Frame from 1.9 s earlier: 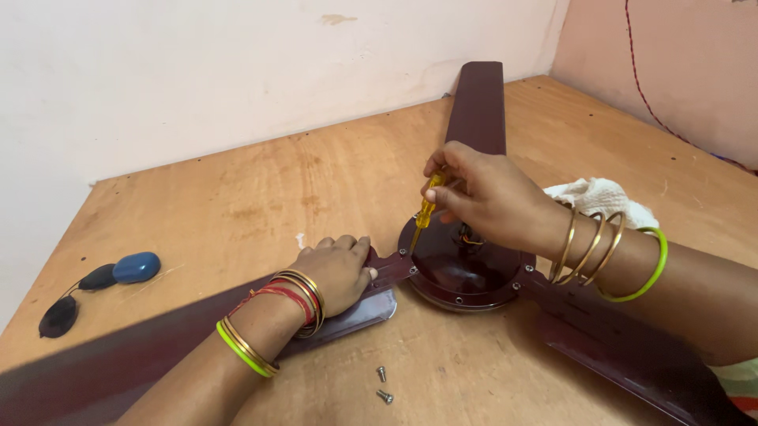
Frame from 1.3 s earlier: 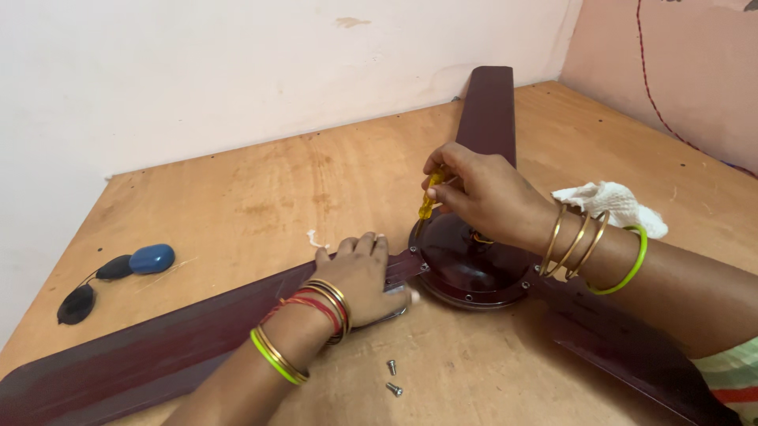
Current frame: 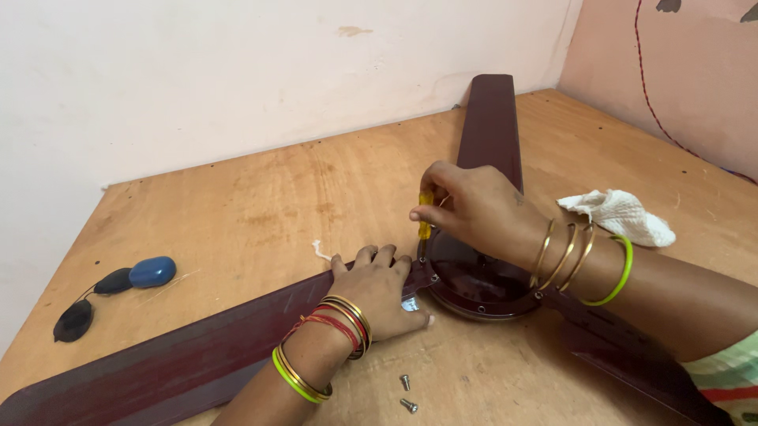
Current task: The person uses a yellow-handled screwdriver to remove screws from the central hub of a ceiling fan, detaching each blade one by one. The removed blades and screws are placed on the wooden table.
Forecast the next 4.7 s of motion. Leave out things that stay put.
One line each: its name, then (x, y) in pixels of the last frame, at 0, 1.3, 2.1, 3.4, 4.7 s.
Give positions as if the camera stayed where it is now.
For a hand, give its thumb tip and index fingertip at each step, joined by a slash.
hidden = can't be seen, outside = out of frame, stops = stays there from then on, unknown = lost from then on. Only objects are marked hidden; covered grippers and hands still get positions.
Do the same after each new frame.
maroon fan blade: (219, 349) (223, 351) (225, 350) (225, 349) (238, 345)
left hand: (425, 325)/(401, 262) (423, 325)/(402, 267) (426, 325)/(402, 267) (423, 320)/(404, 266) (416, 339)/(405, 255)
right hand: (415, 213)/(430, 191) (424, 215)/(417, 203) (421, 216)/(412, 199) (422, 226)/(423, 219) (428, 211)/(409, 190)

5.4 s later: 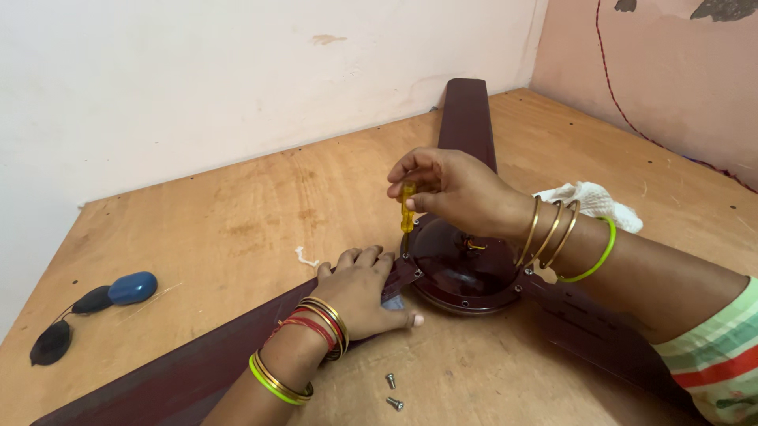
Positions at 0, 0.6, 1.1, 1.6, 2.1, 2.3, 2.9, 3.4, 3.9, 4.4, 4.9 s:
left hand: (418, 324)/(386, 258) (409, 294)/(392, 259) (409, 291)/(398, 255) (411, 290)/(395, 257) (412, 287)/(397, 257) (413, 286)/(395, 258) (408, 273)/(397, 258) (394, 264)/(396, 259) stops
right hand: (411, 203)/(395, 183) (399, 204)/(393, 182) (392, 212)/(386, 186) (395, 205)/(388, 186) (396, 203)/(389, 187) (397, 194)/(380, 169) (414, 193)/(386, 178) (396, 204)/(385, 175) (393, 201)/(382, 176) (387, 212)/(381, 184) (405, 204)/(384, 185)

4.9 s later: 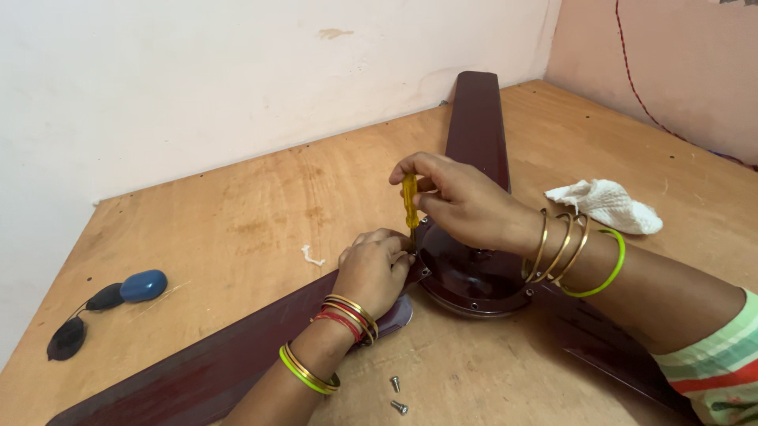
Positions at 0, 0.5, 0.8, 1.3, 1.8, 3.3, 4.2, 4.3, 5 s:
silver screw: (413, 254) (414, 254) (414, 254) (415, 255) (415, 254) hidden hidden hidden (407, 386)
left hand: (406, 259)/(408, 251) (410, 259)/(406, 251) (407, 258)/(408, 250) (407, 258)/(408, 250) (406, 258)/(408, 248) (407, 247)/(405, 240) (394, 388)/(400, 388) (398, 393)/(403, 386) (351, 373)/(359, 260)
right hand: (418, 200)/(396, 180) (416, 190)/(401, 172) (409, 205)/(404, 182) (405, 208)/(399, 184) (406, 213)/(398, 181) (454, 186)/(435, 195) (451, 291)/(411, 272) (451, 292)/(411, 272) (451, 292)/(414, 266)

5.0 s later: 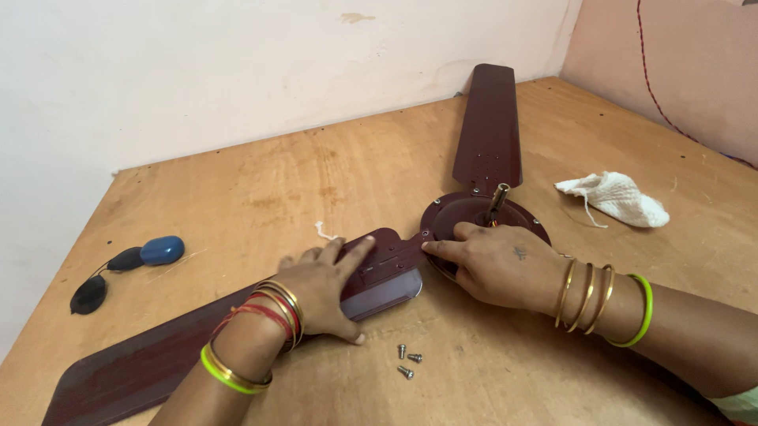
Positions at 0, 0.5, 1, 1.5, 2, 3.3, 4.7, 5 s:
maroon ceiling fan: (484, 238) (490, 237) (487, 243) (482, 240) (485, 237) (483, 240) (473, 274) (472, 286)
maroon fan blade: (243, 319) (235, 303) (240, 301) (239, 298) (242, 299) stops
left hand: (358, 346)/(370, 237) (338, 302)/(344, 222) (361, 289)/(348, 222) (365, 283)/(350, 225) (365, 280)/(348, 226) (403, 253)/(390, 213) (481, 239)/(437, 223) (478, 260)/(427, 229)
right hand: (461, 273)/(425, 246) (472, 274)/(463, 253) (514, 226)/(541, 228) (535, 307)/(539, 245) (534, 301)/(542, 222) (528, 306)/(529, 206) (534, 330)/(508, 232) (545, 336)/(503, 234)

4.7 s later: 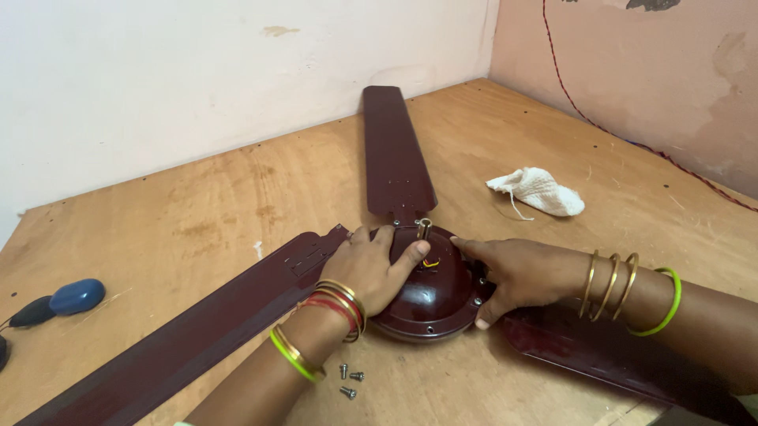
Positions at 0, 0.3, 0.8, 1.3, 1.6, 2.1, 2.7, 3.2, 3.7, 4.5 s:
maroon ceiling fan: (420, 279) (420, 291) (420, 300) (424, 302) (430, 295) (433, 297) (434, 289) (436, 285) (432, 275) (426, 274)
left hand: (422, 247)/(383, 234) (421, 267)/(373, 241) (426, 302)/(362, 279) (388, 340)/(360, 267) (347, 344)/(344, 244) (333, 345)/(324, 261) (328, 322)/(328, 254) (328, 341)/(322, 269) (341, 344)/(319, 278) (362, 346)/(326, 274)
right hand: (477, 327)/(449, 236) (487, 331)/(444, 239) (494, 306)/(420, 244) (492, 268)/(431, 238) (477, 240)/(456, 238) (472, 240)/(457, 220) (476, 243)/(450, 225) (452, 231)/(440, 216) (446, 218)/(430, 206) (364, 260)/(347, 237)

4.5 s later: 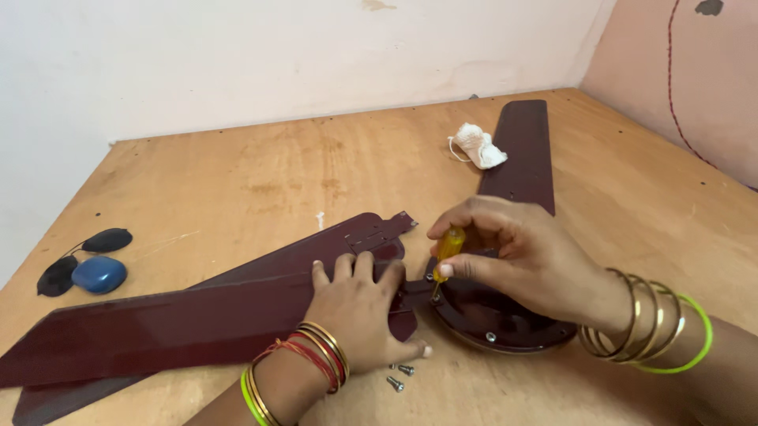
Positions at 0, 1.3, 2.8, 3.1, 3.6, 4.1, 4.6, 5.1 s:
left hand: (421, 355)/(391, 267) (424, 347)/(395, 266) (427, 355)/(396, 268) (426, 353)/(397, 268) (429, 358)/(396, 265) (428, 356)/(397, 267) (435, 363)/(397, 268) (443, 356)/(405, 269)
right hand: (450, 268)/(434, 237) (449, 250)/(435, 212) (435, 265)/(422, 217) (433, 261)/(418, 218) (437, 267)/(418, 225) (433, 254)/(430, 221) (430, 264)/(431, 222) (445, 257)/(434, 231)

